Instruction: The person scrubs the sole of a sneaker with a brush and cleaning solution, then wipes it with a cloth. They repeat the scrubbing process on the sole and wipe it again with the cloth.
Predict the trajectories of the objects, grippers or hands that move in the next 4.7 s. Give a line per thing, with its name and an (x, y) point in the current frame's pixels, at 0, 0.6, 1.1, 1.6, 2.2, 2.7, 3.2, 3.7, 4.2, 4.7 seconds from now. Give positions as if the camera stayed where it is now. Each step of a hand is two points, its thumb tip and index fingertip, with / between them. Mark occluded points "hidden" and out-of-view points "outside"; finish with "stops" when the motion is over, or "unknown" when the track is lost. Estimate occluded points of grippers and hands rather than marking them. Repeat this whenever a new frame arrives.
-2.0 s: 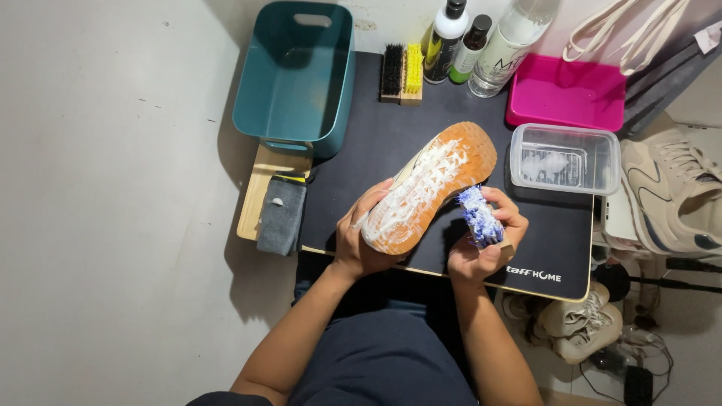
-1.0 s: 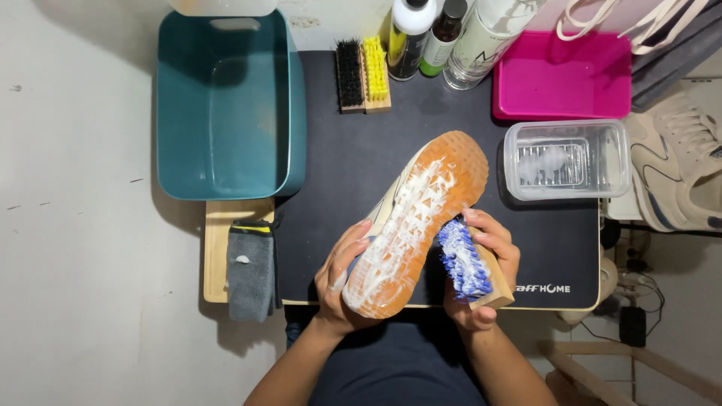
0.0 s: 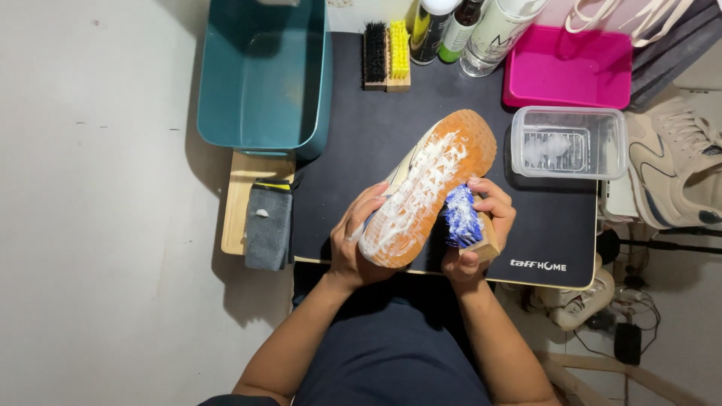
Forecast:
beige sneaker with orange sole: (426, 188) (430, 190) (427, 179) (410, 179) (419, 176) (423, 178) (422, 178) (423, 179) (427, 179) (429, 181)
wooden brush with blue bristles: (467, 221) (464, 222) (450, 233) (440, 152) (417, 192) (393, 230) (406, 214) (402, 220) (402, 229) (411, 234)
left hand: (415, 246)/(383, 202) (422, 254)/(386, 207) (414, 239)/(385, 196) (399, 233)/(381, 192) (387, 228)/(381, 195) (389, 223)/(385, 197) (397, 230)/(386, 199) (393, 231)/(387, 201) (388, 228)/(386, 205) (401, 240)/(390, 205)
right hand: (466, 263)/(477, 212) (453, 252)/(468, 216) (420, 265)/(452, 225) (418, 157)/(438, 143) (399, 209)/(412, 180) (378, 244)/(388, 210) (388, 232)/(401, 202) (386, 233)/(400, 207) (386, 244)/(401, 213) (392, 255)/(406, 221)

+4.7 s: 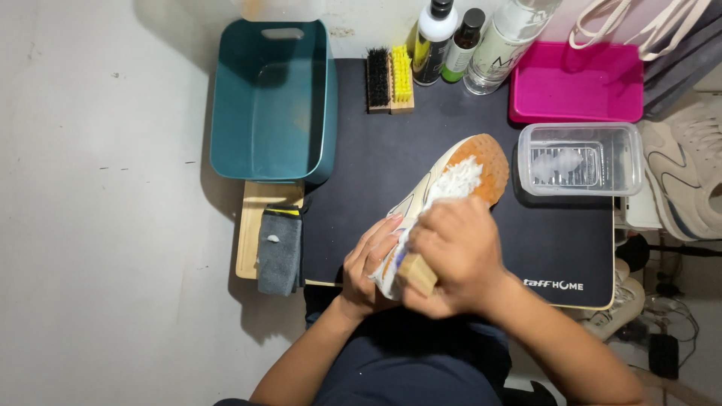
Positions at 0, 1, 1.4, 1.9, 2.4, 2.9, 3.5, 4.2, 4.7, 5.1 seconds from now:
beige sneaker with orange sole: (435, 210) (445, 213) (449, 209) (454, 210) (453, 214) (438, 217) (447, 214) (461, 221) (455, 213) (452, 211)
wooden brush with blue bristles: (419, 264) (534, 211) (553, 231) (552, 248) (562, 257) (560, 258) (560, 258) (560, 258) (560, 258) (583, 267)
left hand: (409, 270)/(398, 234) (424, 275)/(402, 234) (428, 281)/(399, 232) (428, 266)/(402, 228) (430, 284)/(398, 234) (412, 293)/(373, 252) (423, 299)/(391, 248) (445, 303)/(409, 249) (449, 290)/(403, 238) (445, 286)/(401, 231)
right hand: (400, 288)/(413, 252) (622, 208)/(549, 185) (640, 233)/(571, 187) (548, 262)/(584, 242) (539, 264)/(613, 245) (447, 292)/(469, 270) (518, 281)/(541, 270) (555, 275)/(621, 259) (564, 269)/(592, 259) (568, 277)/(605, 258)

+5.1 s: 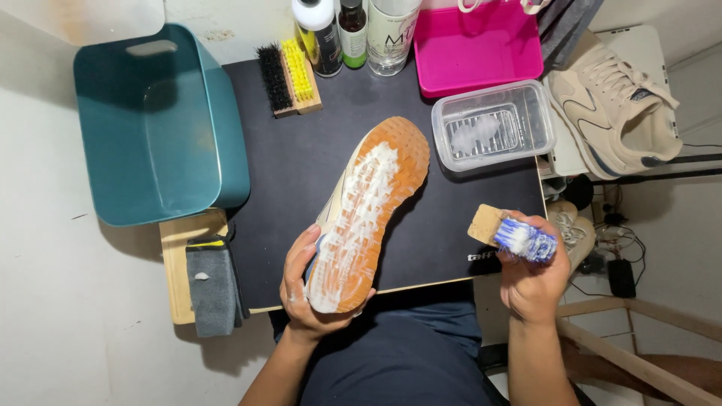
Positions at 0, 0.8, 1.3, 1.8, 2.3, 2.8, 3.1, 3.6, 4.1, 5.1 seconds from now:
beige sneaker with orange sole: (364, 214) (360, 211) (359, 211) (360, 213) (360, 211) (361, 210) (360, 209) (359, 210) (361, 214) (326, 223)
wooden brush with blue bristles: (513, 235) (525, 213) (504, 120) (472, 133) (512, 100) (529, 101) (528, 107) (563, 91) (516, 125) (364, 202)
left hand: (373, 293)/(312, 249) (367, 286)/(302, 238) (368, 287)/(303, 241) (368, 287)/(303, 241) (368, 286)/(304, 240) (368, 285)/(304, 240) (367, 284)/(303, 239) (367, 287)/(307, 238) (379, 285)/(313, 244) (325, 297)/(287, 254)
right hand: (499, 249)/(529, 224) (554, 221)/(535, 194) (519, 143)/(505, 102) (483, 140)/(466, 111) (519, 122)/(524, 83) (525, 126)/(546, 82) (524, 130)/(549, 90) (575, 96)/(575, 55) (558, 118)/(513, 99) (345, 225)/(355, 195)

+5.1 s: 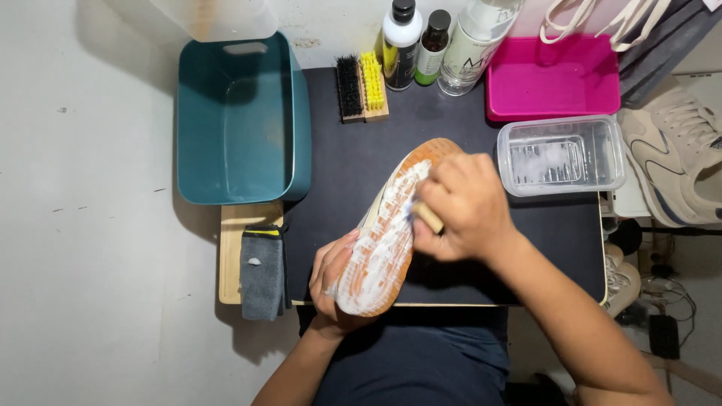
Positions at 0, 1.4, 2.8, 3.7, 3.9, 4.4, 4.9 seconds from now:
wooden brush with blue bristles: (429, 212) (413, 186) (381, 275) (438, 282) (388, 333) (476, 214) (511, 233)
left hand: (385, 298)/(351, 252) (390, 288)/(351, 251) (371, 287)/(356, 254) (376, 284)/(354, 250) (362, 283)/(357, 255) (384, 286)/(356, 252) (383, 278)/(356, 248)
right hand: (413, 231)/(424, 205) (399, 205)/(411, 185) (370, 314)/(370, 276) (450, 316)/(425, 271) (384, 378)/(377, 326) (484, 221)/(467, 199) (602, 222)/(503, 209)

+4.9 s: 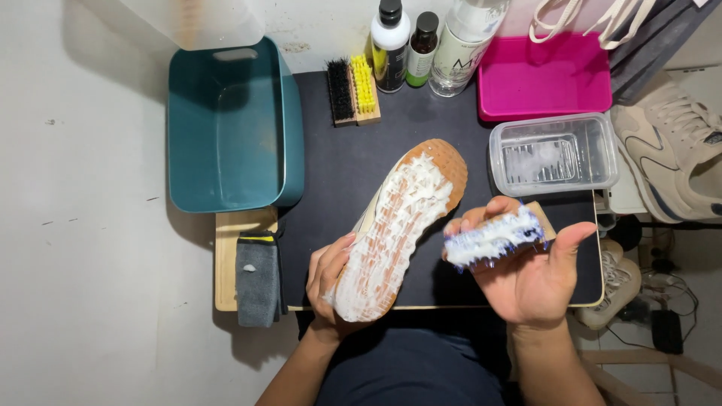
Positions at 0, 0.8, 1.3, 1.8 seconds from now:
wooden brush with blue bristles: (499, 237) (511, 265) (523, 252) (511, 259)
left hand: (376, 283)/(348, 254) (406, 300)/(351, 257) (404, 313)/(351, 266) (382, 349)/(323, 297)
right hand: (589, 224)/(491, 212) (501, 286)/(517, 244) (517, 263)/(539, 232) (441, 315)/(455, 294)

